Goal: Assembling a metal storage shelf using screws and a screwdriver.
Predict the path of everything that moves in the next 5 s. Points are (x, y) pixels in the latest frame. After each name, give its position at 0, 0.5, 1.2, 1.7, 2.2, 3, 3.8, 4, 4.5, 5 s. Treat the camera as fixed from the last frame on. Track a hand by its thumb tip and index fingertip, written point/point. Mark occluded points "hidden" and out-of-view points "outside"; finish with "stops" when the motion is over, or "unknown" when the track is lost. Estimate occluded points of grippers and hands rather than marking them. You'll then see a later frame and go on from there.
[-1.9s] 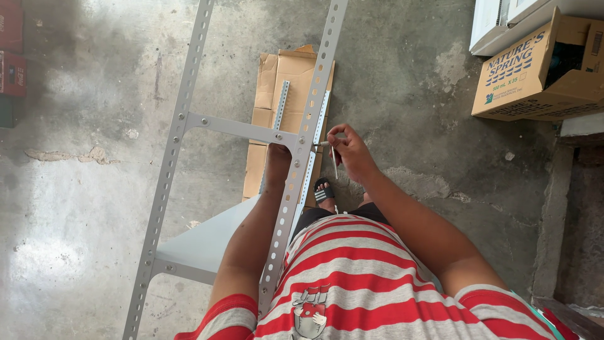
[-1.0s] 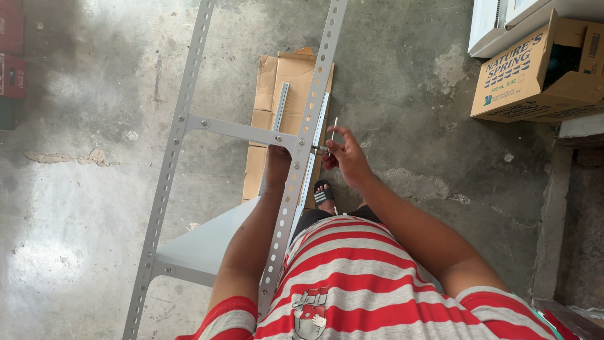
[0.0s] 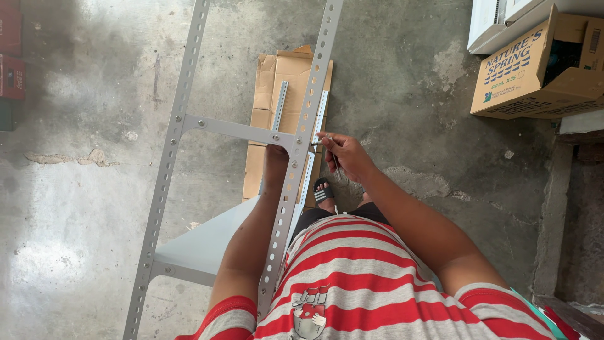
L-shaped metal socket wrench: (333, 152) (330, 155) (329, 153) (331, 141) (327, 151) (330, 143) (329, 148) (324, 157) (330, 152) (330, 139)
right hand: (325, 139)/(317, 138) (327, 143)/(317, 141) (324, 154)/(318, 143) (325, 144)/(340, 116) (326, 148)/(319, 155) (325, 146)/(326, 161) (330, 152)/(320, 146) (326, 151)/(319, 160) (332, 137)/(319, 139) (325, 140)/(324, 155)

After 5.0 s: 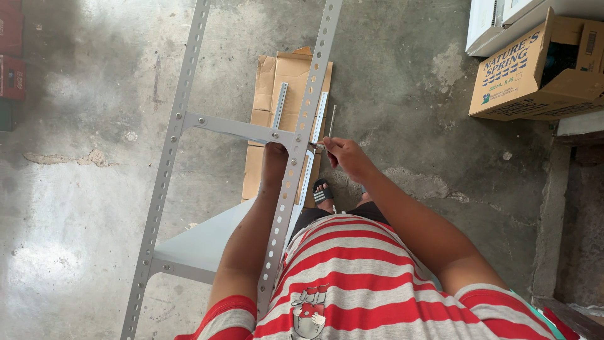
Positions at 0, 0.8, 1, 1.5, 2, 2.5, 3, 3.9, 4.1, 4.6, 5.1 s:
L-shaped metal socket wrench: (329, 138) (327, 155) (328, 154) (326, 156) (331, 138) (328, 134) (330, 140) (327, 151) (327, 157) (326, 149) (328, 157)
right hand: (325, 139)/(324, 154) (327, 139)/(318, 153) (327, 137)/(317, 144) (325, 156)/(317, 138) (321, 140)/(320, 130) (317, 142)/(310, 139) (316, 148)/(309, 142) (320, 143)/(318, 145) (323, 137)/(317, 153) (328, 135)/(320, 140) (327, 157)/(322, 142)

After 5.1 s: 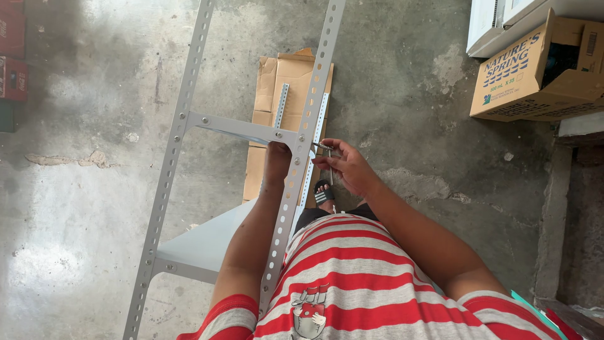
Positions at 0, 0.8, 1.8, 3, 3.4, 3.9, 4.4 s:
L-shaped metal socket wrench: (330, 157) (331, 150) (331, 139) (328, 155) (327, 156) (324, 149) (329, 140)
right hand: (328, 157)/(324, 142) (330, 135)/(325, 140) (326, 133)/(316, 151) (325, 146)/(327, 146) (324, 149)/(323, 147) (318, 146)/(322, 143) (316, 138)/(320, 143)

